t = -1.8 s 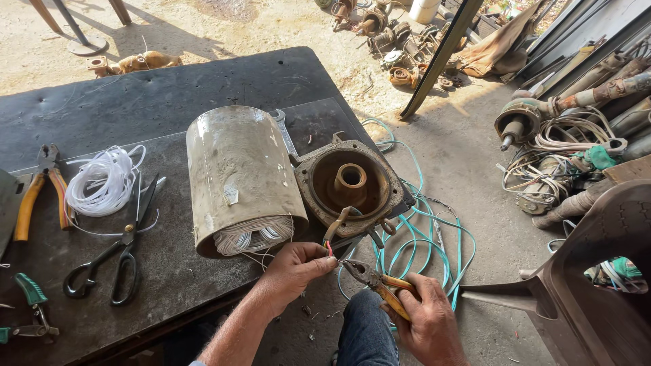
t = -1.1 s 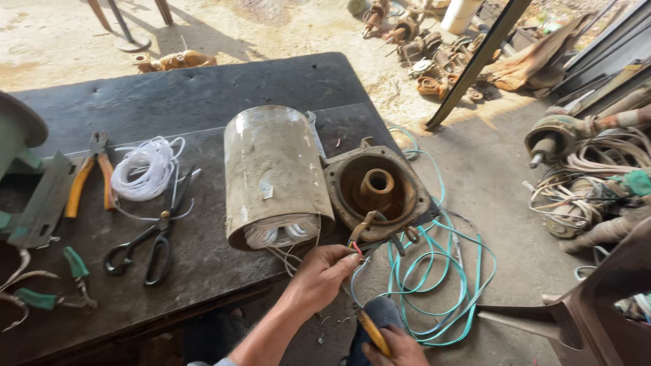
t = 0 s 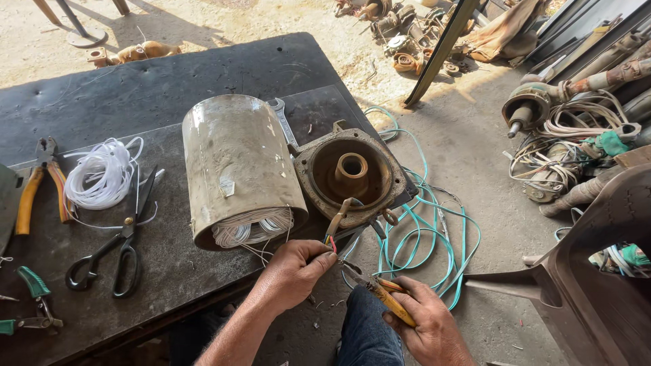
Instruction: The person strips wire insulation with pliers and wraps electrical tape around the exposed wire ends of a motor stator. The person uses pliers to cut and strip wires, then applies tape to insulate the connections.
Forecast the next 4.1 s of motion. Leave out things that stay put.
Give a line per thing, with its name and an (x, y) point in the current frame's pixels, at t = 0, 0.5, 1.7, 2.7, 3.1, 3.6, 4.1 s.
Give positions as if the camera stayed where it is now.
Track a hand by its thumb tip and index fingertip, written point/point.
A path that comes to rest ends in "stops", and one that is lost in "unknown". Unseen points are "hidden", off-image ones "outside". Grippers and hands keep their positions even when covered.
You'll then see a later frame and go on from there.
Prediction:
yellow-handled combination pliers: (384, 295) (375, 314) (177, 295) (151, 256) stops
motor lead wires with coloured ends: (332, 244) (333, 244) (321, 241) (333, 238) (329, 236) (326, 243) (318, 243)
left hand: (335, 257)/(337, 263) (336, 259)/(337, 265) (265, 338)/(258, 323) (355, 254)/(331, 233) (352, 252)/(329, 241) (333, 260)/(314, 251) (314, 255)/(314, 246)
right hand: (382, 317)/(384, 291) (390, 326)/(378, 333) (207, 324)/(199, 298) (348, 322)/(346, 307) (367, 251)/(361, 237) (330, 245)/(325, 234) (327, 253)/(318, 237)

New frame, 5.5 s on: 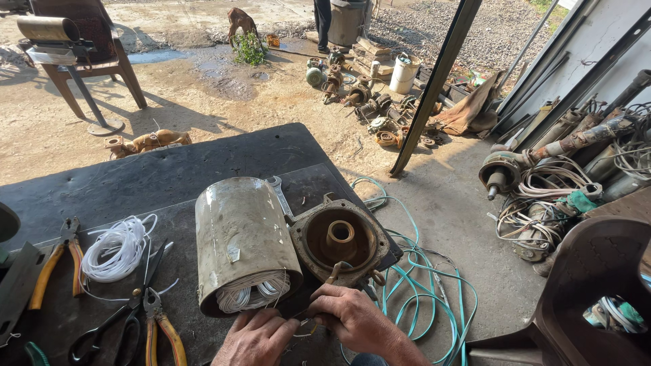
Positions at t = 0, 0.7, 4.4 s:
left hand: (285, 340)/(295, 322) (281, 349)/(284, 313) outside
right hand: (316, 321)/(307, 314) (325, 319)/(317, 314) outside

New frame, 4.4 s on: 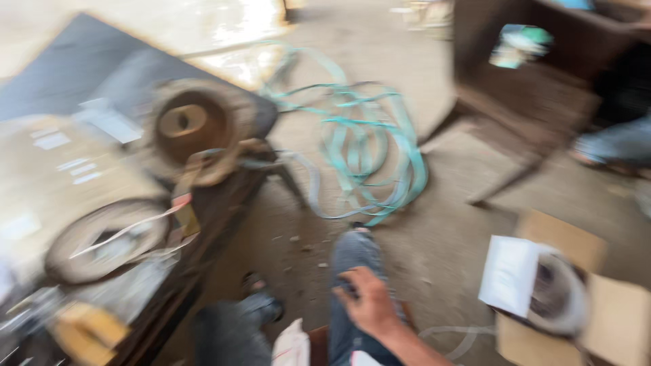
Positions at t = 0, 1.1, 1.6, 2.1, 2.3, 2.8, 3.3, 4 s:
wooden drawer with copper wire scraps: (209, 239) (244, 219) (238, 217) (250, 218) (264, 224) (269, 230) (277, 229) (274, 226)
wooden drawer with white strips and spool: hidden hidden hidden hidden hidden (148, 346) (163, 357) (163, 359)
right hand: (336, 292)/(342, 278) (255, 175)/(272, 169) (256, 168)/(261, 157) (280, 181)/(293, 160) (308, 202)/(320, 181) (312, 224)/(330, 207) (303, 236)/(316, 218) (297, 236)/(303, 230)

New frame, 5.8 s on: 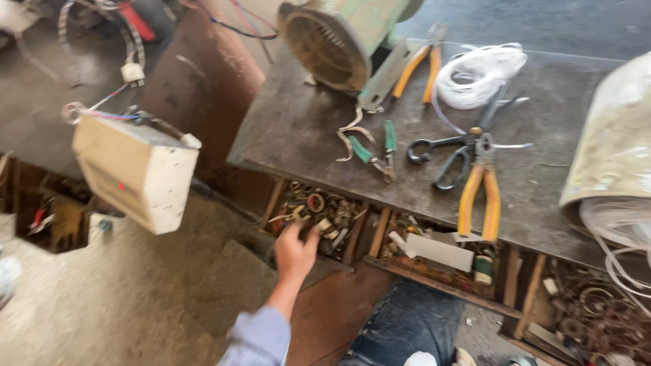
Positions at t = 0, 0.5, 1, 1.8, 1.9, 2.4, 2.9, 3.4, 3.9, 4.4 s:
roll of black electrical tape: hidden hidden (352, 218) outside outside outside outside outside outside outside
left hand: (317, 226)/(309, 221) (332, 199)/(321, 195) (359, 242)/(355, 231) outside outside outside outside outside outside outside

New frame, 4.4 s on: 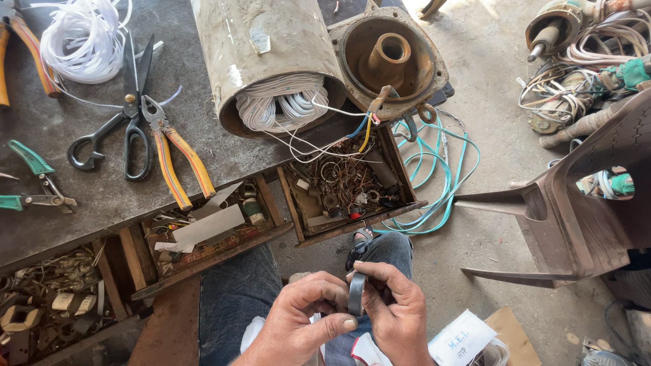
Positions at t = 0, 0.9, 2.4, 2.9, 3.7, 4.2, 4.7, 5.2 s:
roll of black electrical tape: (357, 294) (358, 295) (394, 190) (368, 163) (327, 119) (347, 122) (360, 80) (353, 128)
motor lead wires with coloured ends: (364, 127) (364, 127) (364, 127) (355, 112) (312, 99) (314, 98) (324, 104) (323, 103)
left hand: (354, 328)/(349, 311) (351, 324)/(357, 306) (336, 184)/(335, 160) (358, 122)/(380, 89) (331, 87)/(318, 79) (343, 96)/(337, 92) (353, 103)/(352, 91) (352, 101)/(332, 104)
right hand: (358, 287)/(357, 269) (364, 289)/(359, 275) (386, 207)/(384, 199) (310, 155)/(306, 153) (314, 124)/(316, 118) (341, 138)/(341, 126) (368, 67)/(358, 82) (328, 129)/(351, 118)

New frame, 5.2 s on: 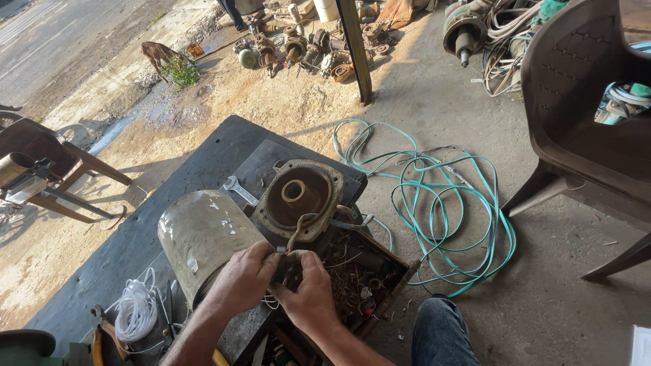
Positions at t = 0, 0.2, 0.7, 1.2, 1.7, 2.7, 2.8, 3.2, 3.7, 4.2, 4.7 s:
roll of black electrical tape: (288, 270) (283, 271) (272, 239) (273, 247) (286, 254) (291, 245) (285, 244) (282, 257) (299, 260) (289, 262) (302, 264)
motor lead wires with coloured ends: (284, 252) (285, 257) (283, 265) (290, 270) (293, 274) (295, 269) (293, 268) (292, 273) (300, 275) (295, 279) (301, 280)
left hand: (277, 254)/(272, 261) (274, 252)/(277, 263) (272, 259)/(268, 257) (278, 289)/(274, 274) (274, 262)/(284, 237) (287, 261)/(279, 257) (288, 271)/(279, 255) (283, 272)/(286, 251) (291, 259)/(304, 273) (284, 281)/(289, 250) (291, 260)/(305, 276)
right hand: (269, 284)/(283, 265) (274, 283)/(283, 276) (285, 251)/(274, 235) (279, 243)/(286, 242) (293, 254)/(294, 245) (297, 262)/(292, 257) (293, 259)/(292, 257) (298, 260)/(295, 258) (302, 270)/(294, 261) (292, 256)/(295, 261) (301, 275)/(293, 264)

